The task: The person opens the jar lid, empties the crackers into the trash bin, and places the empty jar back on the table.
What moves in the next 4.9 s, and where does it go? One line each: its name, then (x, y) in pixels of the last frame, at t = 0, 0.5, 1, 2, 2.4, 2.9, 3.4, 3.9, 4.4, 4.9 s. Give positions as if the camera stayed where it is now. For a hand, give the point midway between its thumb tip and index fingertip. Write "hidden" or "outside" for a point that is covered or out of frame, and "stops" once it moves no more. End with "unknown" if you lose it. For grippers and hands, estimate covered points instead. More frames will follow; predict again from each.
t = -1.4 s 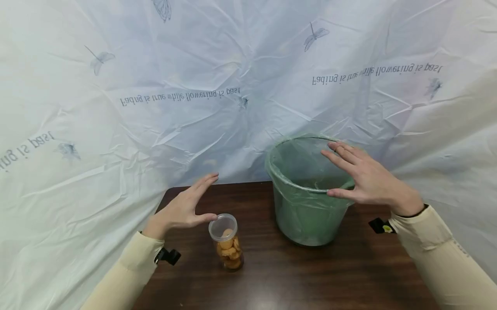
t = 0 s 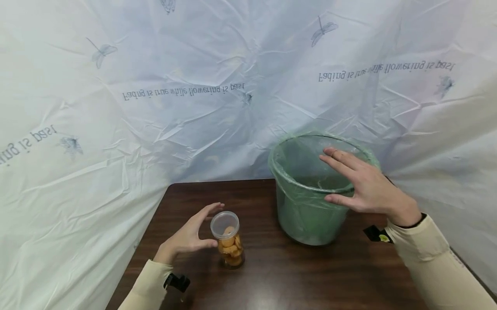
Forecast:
left hand: (220, 225) (223, 232) (227, 236) (229, 240) stops
right hand: (326, 179) (317, 179) (310, 180) (302, 185) (299, 187) (292, 192) (281, 200) (273, 204) (266, 207) (260, 208)

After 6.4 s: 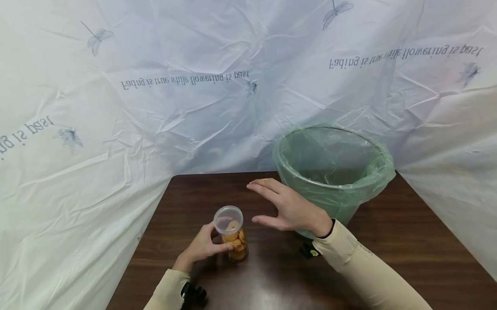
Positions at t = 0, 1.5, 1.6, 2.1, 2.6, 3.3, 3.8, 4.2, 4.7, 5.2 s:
right hand: (251, 205) (240, 214) (240, 214) (239, 216) (235, 221) (235, 224) stops

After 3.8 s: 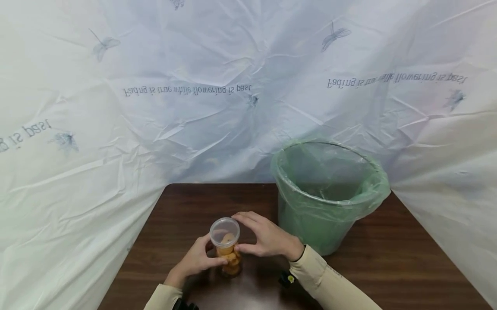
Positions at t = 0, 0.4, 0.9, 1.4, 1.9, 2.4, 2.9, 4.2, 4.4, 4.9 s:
right hand: (233, 235) (233, 235) (231, 234) (230, 234) (228, 237) (227, 236) (225, 237) stops

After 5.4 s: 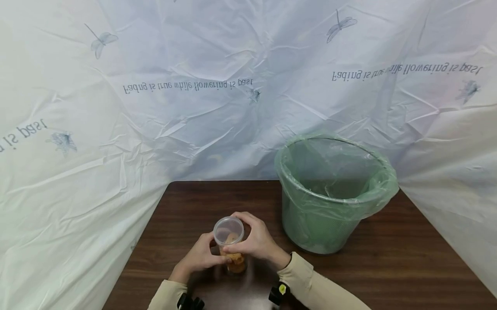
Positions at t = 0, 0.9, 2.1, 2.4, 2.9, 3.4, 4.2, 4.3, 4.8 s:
right hand: (226, 236) (226, 236) (228, 236) (228, 236) (228, 236) (226, 230) (232, 226) (231, 227) (229, 231)

